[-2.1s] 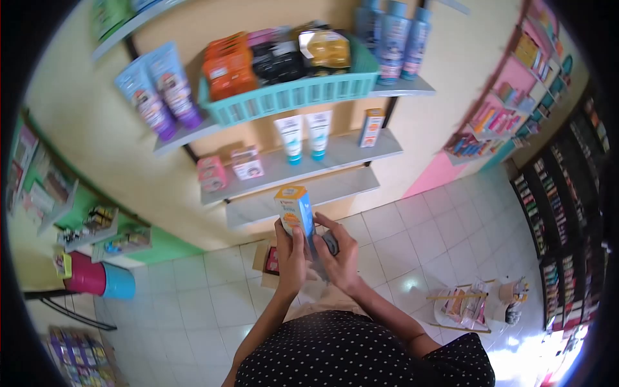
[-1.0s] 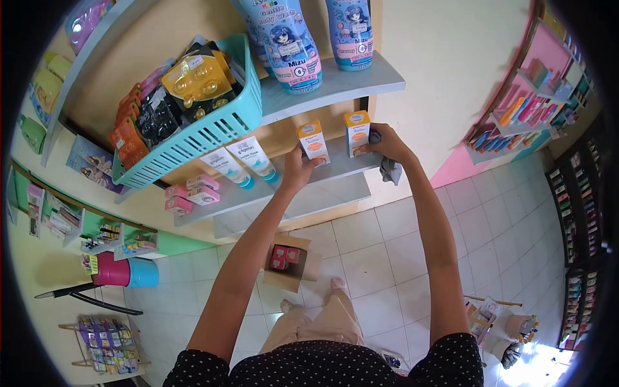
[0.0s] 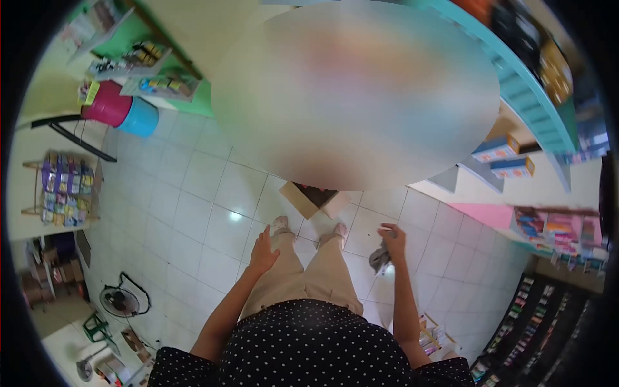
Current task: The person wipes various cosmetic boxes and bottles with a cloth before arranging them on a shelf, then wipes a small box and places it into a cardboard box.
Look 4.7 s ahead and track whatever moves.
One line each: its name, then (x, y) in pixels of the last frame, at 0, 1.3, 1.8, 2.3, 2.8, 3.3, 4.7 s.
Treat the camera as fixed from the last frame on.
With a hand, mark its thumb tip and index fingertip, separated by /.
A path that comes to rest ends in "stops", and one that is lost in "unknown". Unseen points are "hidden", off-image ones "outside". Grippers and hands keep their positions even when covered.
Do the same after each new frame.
gray cloth: (381, 256) (317, 188) (317, 179) (309, 180) (295, 200) (299, 204) (331, 150)
white and pink perfume box: hidden (295, 175) (282, 172) (288, 194) (290, 191) (297, 202) (319, 113)
left hand: (279, 251)/(267, 224) (285, 265)/(287, 257) (281, 216)/(272, 206) (279, 201)/(297, 205) (280, 199)/(294, 200) (285, 208)/(289, 210) (310, 125)/(315, 96)
right hand: (379, 231)/(383, 226) (302, 187)/(309, 176) (309, 182)/(311, 169) (300, 174)/(298, 169) (287, 201)/(293, 186) (304, 197)/(313, 186) (326, 130)/(333, 121)

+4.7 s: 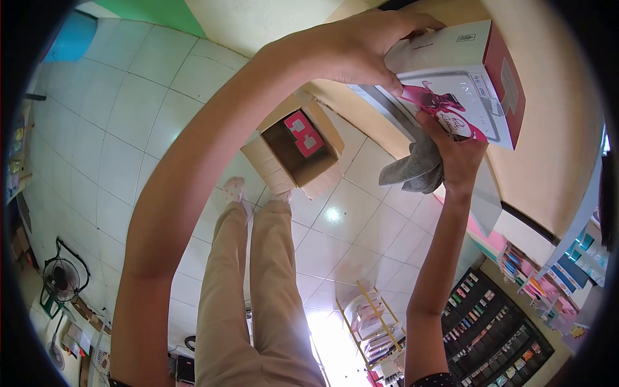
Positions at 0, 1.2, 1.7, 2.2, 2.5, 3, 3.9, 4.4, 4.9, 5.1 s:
gray cloth: (414, 166) (298, 171) (295, 149) (305, 175) (321, 346) outside outside outside (447, 386) outside
white and pink perfume box: (459, 87) (447, 91) stops
white and pink perfume box: (309, 142) (309, 142) (305, 138) (275, 166) (255, 329) outside outside outside outside (461, 386)
left hand: (407, 93)/(445, 29) (247, 274)/(242, 256) (255, 265)/(253, 255) (246, 256)/(231, 233) (240, 368)/(238, 285) outside outside outside outside outside/(464, 374)
right hand: (421, 115)/(439, 101) (302, 154)/(313, 141) (295, 138)/(310, 127) (301, 178)/(305, 149) (312, 350)/(291, 287) outside outside outside (472, 373)/(465, 377) outside/(454, 362)

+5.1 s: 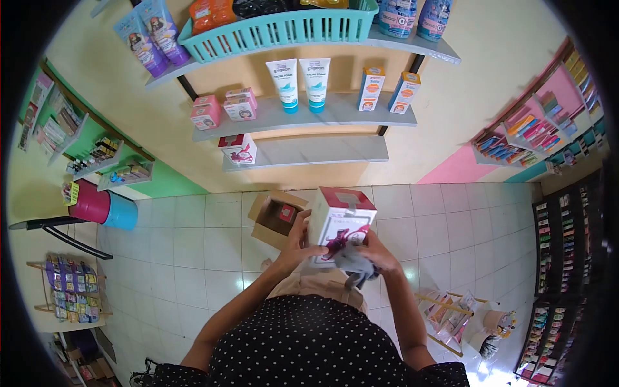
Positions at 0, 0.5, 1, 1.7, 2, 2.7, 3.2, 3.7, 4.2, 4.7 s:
gray cloth: (355, 264) (385, 171) (376, 164) (285, 252) (289, 229) (287, 201) (258, 212) (265, 212) (282, 217) (312, 174)
white and pink perfume box: (340, 225) (377, 144) (379, 140) (374, 138) stops
white and pink perfume box: (286, 214) (286, 214) (286, 214) (286, 214) (286, 214) (275, 220) (267, 225) (266, 220) (273, 220) (292, 152)
left hand: (327, 251)/(316, 211) (371, 158)/(364, 134) (368, 149)/(365, 130) (265, 288)/(259, 277) (265, 294)/(261, 287) (261, 266)/(253, 262) (270, 241)/(262, 231) (270, 234)/(265, 227) (283, 237)/(270, 229) (294, 166)/(282, 154)
right hand: (351, 249)/(347, 225) (379, 164)/(380, 146) (381, 151)/(382, 140) (287, 236)/(292, 236) (288, 219)/(281, 209) (287, 219)/(275, 212) (259, 210)/(256, 199) (262, 221)/(258, 212) (282, 211)/(283, 202) (300, 148)/(316, 143)

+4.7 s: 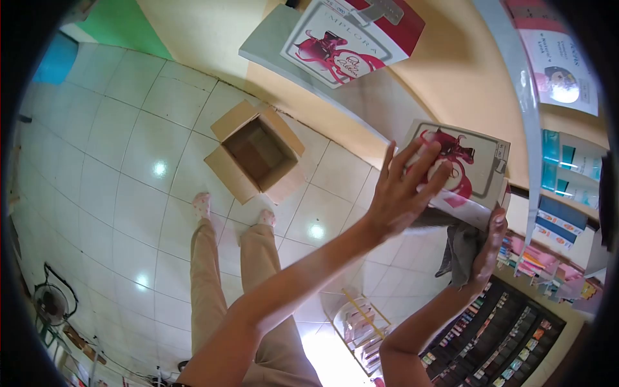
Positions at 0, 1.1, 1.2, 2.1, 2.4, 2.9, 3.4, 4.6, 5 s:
gray cloth: (457, 244) (472, 209) (441, 249) hidden hidden hidden hidden hidden hidden
white and pink perfume box: (458, 172) (454, 144) stops
left hand: (427, 185)/(446, 162) (442, 160)/(427, 106) (437, 190)/(394, 147) unknown
right hand: (496, 211)/(485, 192) (463, 233)/(486, 207) (432, 285)/(442, 270) unknown

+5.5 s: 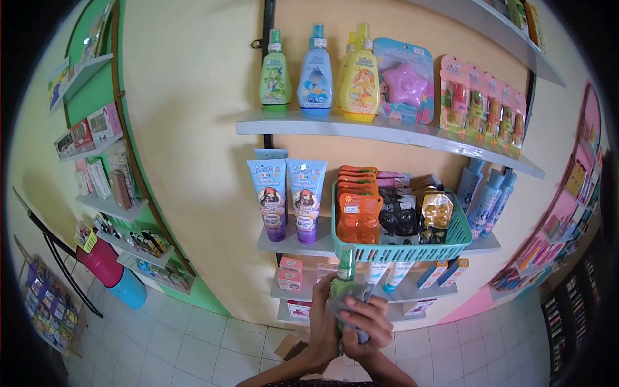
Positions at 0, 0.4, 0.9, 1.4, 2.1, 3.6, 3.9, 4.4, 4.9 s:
gray cloth: (352, 308) (355, 307) (356, 361) (347, 367) (349, 365) (359, 266) (282, 126) (285, 146) (262, 101)
green spray bottle: (342, 288) (341, 287) (371, 309) (384, 319) (384, 314) (304, 317) (273, 323) (248, 320) (253, 317)
green spray bottle: (275, 75) (275, 75) (275, 75) (276, 78) (180, 136) (280, 311) (246, 321) (223, 318) (229, 313)
left hand: (338, 300)/(332, 274) (332, 302)/(331, 277) (372, 332)/(362, 295) (282, 75)/(260, 76) (154, 144)/(183, 129) (260, 305)/(292, 292) (226, 315)/(256, 307) (205, 316)/(233, 301) (211, 309)/(240, 298)
right hand: (345, 321)/(344, 311) (349, 318)/(349, 310) (332, 336)/(348, 308) (360, 347)/(368, 323) (366, 343)/(367, 323) (356, 234)/(371, 193) (239, 73)/(242, 63) (251, 107)/(264, 107) (247, 65)/(252, 75)

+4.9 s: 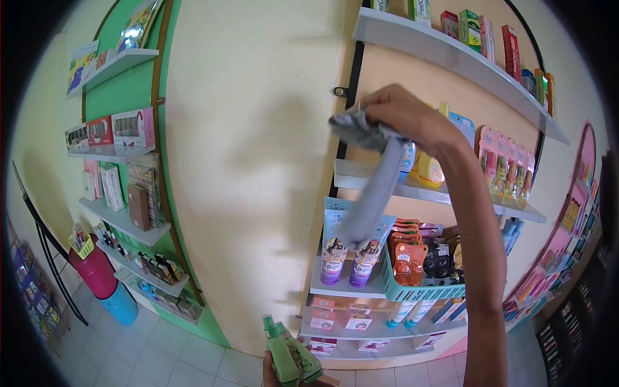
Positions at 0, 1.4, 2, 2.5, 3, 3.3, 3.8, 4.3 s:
gray cloth: (369, 160) (336, 122) (352, 192) (480, 308) (383, 336) (438, 315) (459, 212) (476, 221)
green spray bottle: (303, 356) (277, 355) (286, 349) (299, 344) (305, 340) (357, 348) (325, 349) (327, 348)
green spray bottle: (280, 354) (254, 356) (265, 345) (282, 341) (350, 348) (395, 356) (364, 356) (362, 353)
left hand: (265, 352)/(291, 338) (238, 352)/(265, 342) (252, 345)/(275, 330) (259, 335)/(288, 332) (310, 327)/(321, 337) (356, 336)/(373, 332) (321, 348)/(348, 322) (323, 345)/(351, 316)
right hand: (366, 123)/(356, 129) (348, 80)/(351, 73) (355, 158)/(355, 151) (471, 278)/(480, 257) (375, 344)/(386, 316) (451, 308)/(441, 283) (471, 207)/(472, 199) (487, 215)/(488, 210)

